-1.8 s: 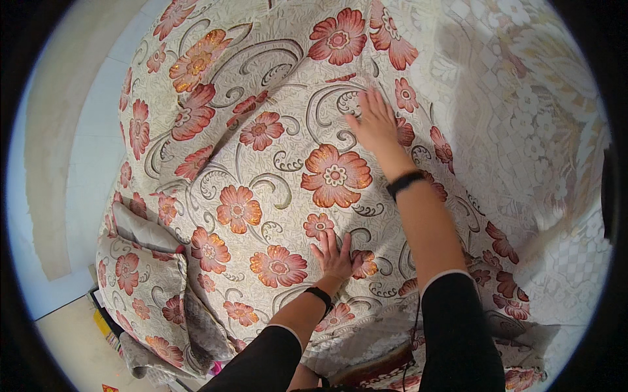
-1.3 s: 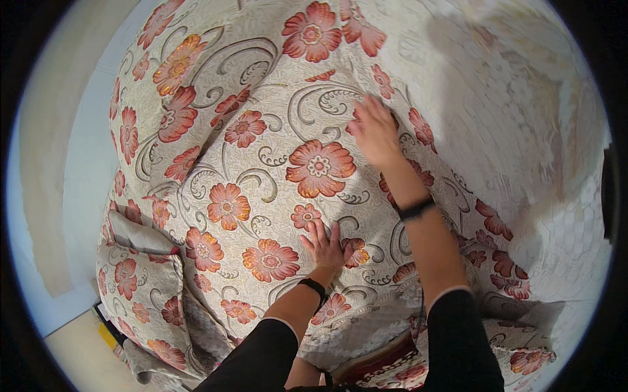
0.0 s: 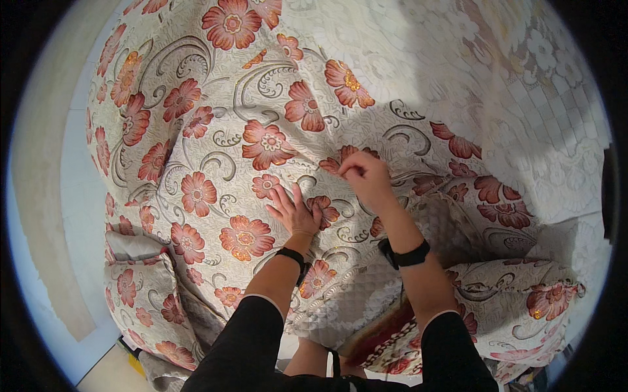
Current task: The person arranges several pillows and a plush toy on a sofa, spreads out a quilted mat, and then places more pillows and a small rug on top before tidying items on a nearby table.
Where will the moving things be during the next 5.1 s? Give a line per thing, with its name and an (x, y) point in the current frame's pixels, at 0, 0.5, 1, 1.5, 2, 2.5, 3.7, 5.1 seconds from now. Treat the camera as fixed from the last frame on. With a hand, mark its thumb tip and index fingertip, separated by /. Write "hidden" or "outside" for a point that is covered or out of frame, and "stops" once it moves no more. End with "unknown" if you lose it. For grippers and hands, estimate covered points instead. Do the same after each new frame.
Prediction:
right hand: (353, 165)/(351, 162) (415, 165)/(417, 158) (391, 185)/(402, 167) (374, 194)/(379, 182) (382, 163)/(386, 149) (368, 166)/(375, 146) (375, 171)/(384, 152) (291, 290)/(292, 284)

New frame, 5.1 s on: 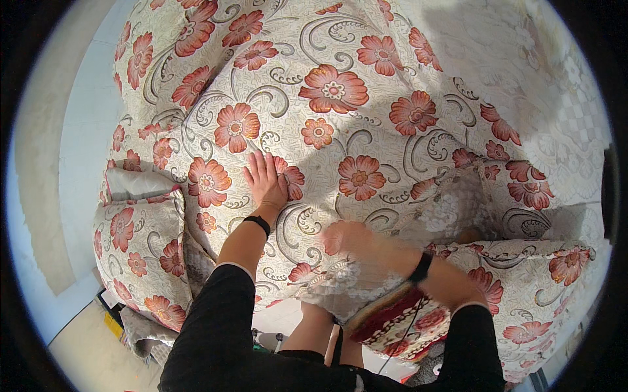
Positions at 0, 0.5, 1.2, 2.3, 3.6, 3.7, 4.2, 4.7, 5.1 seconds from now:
large floral pillow: (140, 255) (140, 255) (140, 255) (140, 255) (151, 262) (150, 266) (110, 245) (123, 253) (125, 241)
grey cloth with pink trim: (139, 183) (139, 183) (139, 183) (139, 183) (139, 183) (139, 183) (139, 183) (139, 183) (155, 190)
left hand: (284, 175)/(269, 153) (282, 174)/(269, 152) (295, 233)/(288, 212) (230, 379)/(227, 374) (147, 334)/(163, 325) (143, 328)/(158, 321) (97, 313)/(105, 311) (141, 313)/(134, 304) (152, 323)/(151, 314)
right hand: (334, 237)/(334, 231) (325, 261)/(321, 255) (330, 231)/(332, 203) (287, 385)/(286, 377) (172, 332)/(185, 326) (165, 338)/(175, 331) (111, 322)/(112, 312) (192, 250)/(197, 248) (159, 204)/(171, 199)

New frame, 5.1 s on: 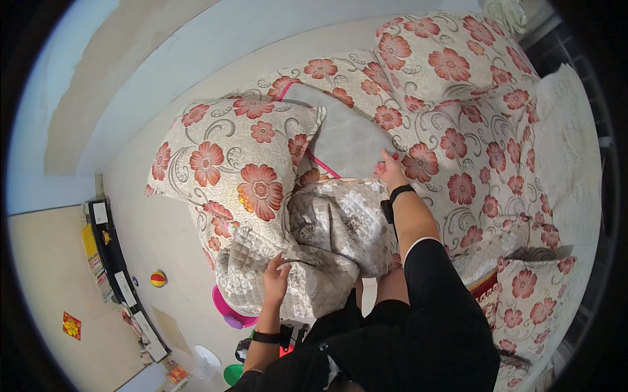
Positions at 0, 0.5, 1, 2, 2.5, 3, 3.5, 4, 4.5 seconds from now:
grey cloth with pink trim: (345, 135) (355, 224) (413, 256) (428, 314) (576, 191) (445, 177) (442, 254) (557, 119) (433, 293)
left hand: (288, 263)/(280, 253) (363, 262)/(345, 233) (435, 306)/(438, 285) (466, 303)/(460, 295) (487, 298)/(485, 287) (453, 315)/(446, 307) (433, 323)/(425, 315) (456, 310)/(450, 300) (457, 317)/(450, 307)
right hand: (383, 149)/(387, 152) (381, 303)/(392, 292) (437, 315)/(447, 292) (478, 317)/(469, 308) (589, 254)/(598, 246) (474, 246)/(470, 236) (513, 287)/(512, 277) (547, 216)/(552, 206) (487, 313)/(482, 307)

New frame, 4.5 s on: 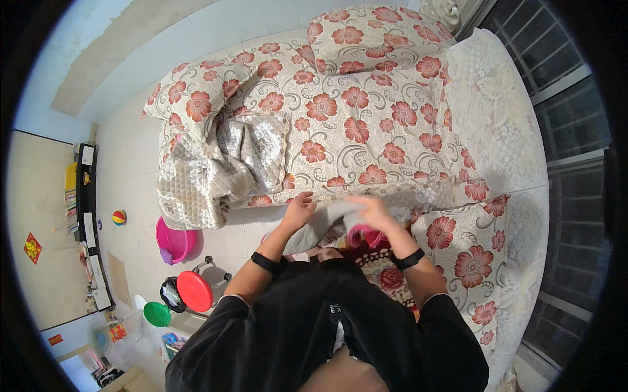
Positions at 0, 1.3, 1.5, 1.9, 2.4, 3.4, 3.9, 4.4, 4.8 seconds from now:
large floral pillow: (196, 96) (196, 96) (196, 96) (196, 96) (196, 96) (242, 135) (288, 201) (291, 226) (289, 284)
grey cloth with pink trim: (329, 223) (370, 251) stops
left hand: (315, 203)/(312, 193) (229, 216)/(227, 205) (210, 213)/(204, 204) (200, 197)/(196, 192) (177, 174)/(177, 174) (177, 126)/(178, 134) (195, 161)/(196, 174) (206, 203)/(207, 213) (175, 240)/(180, 250)
right hand: (361, 214)/(350, 199) (339, 238)/(342, 231) (320, 193)/(320, 189) (226, 168)/(227, 169) (198, 129)/(202, 132) (294, 201)/(289, 201) (389, 280)/(380, 281) (356, 311)/(349, 307) outside

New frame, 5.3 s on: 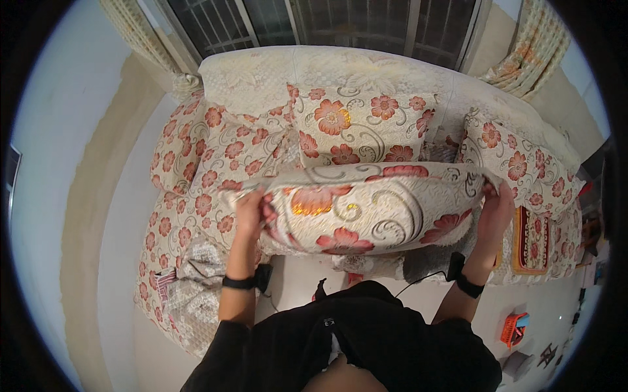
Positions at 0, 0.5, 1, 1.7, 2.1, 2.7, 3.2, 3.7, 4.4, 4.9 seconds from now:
large floral pillow: (368, 209) (375, 158) (356, 168) stops
beige quilted mat: (201, 294) (201, 294) (201, 294) (201, 294) (201, 294) (207, 302) (221, 305) (222, 308) (205, 317) (192, 276)
striped patterned small pillow: (166, 284) (166, 284) (166, 284) (166, 284) (166, 284) (166, 284) (167, 290) (178, 287) (182, 274) (204, 210)
left hand: (260, 190)/(268, 200) (334, 207)/(330, 201) (263, 274)/(256, 271) (214, 311)/(228, 320) (201, 318)/(202, 326) (188, 308)/(186, 321) (205, 303)/(206, 311) (199, 303)/(206, 312) (190, 299)/(196, 300) (177, 280)/(176, 279)
right hand: (501, 182)/(492, 177) (386, 195)/(388, 170) (363, 187)/(368, 171) (221, 287)/(222, 280) (212, 280)/(216, 276) (176, 260)/(177, 250) (169, 299)/(161, 289) (182, 300)/(181, 293) (182, 282)/(187, 274) (204, 212)/(209, 203)

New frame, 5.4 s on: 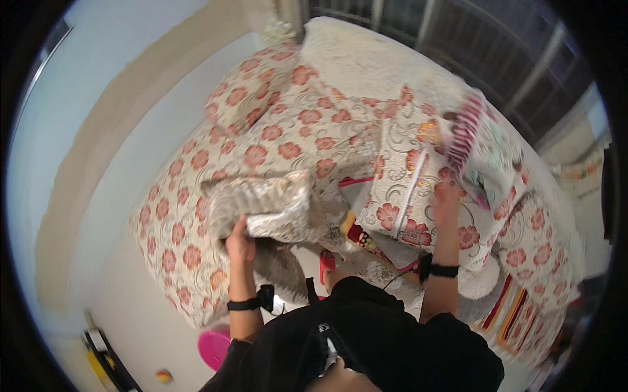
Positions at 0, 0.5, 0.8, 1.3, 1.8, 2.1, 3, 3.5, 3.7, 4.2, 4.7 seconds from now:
beige quilted mat: (265, 216) (264, 266) (264, 262) (249, 269) (221, 263) (174, 208) (201, 145) (204, 218) (193, 215) (192, 212) (148, 242)
striped patterned small pillow: (481, 152) (490, 166) (490, 166) (490, 166) hidden hidden hidden hidden hidden hidden hidden
left hand: (241, 218)/(243, 213) (243, 306)/(249, 295) (241, 313)/(247, 303) (216, 304)/(222, 292) (166, 334)/(168, 319) (119, 305)/(122, 288) (154, 187)/(168, 207) (215, 199)/(221, 202) (201, 221)/(216, 224) (169, 273)/(172, 272) (113, 335)/(111, 329)
right hand: (441, 186)/(442, 180) (295, 253)/(293, 261) (292, 267)/(288, 267) (234, 241)/(227, 226) (225, 163)/(223, 162) (214, 69)/(210, 61) (224, 73)/(231, 57) (203, 196)/(207, 191) (185, 183)/(190, 181) (163, 164)/(167, 164) (128, 150)/(133, 148)

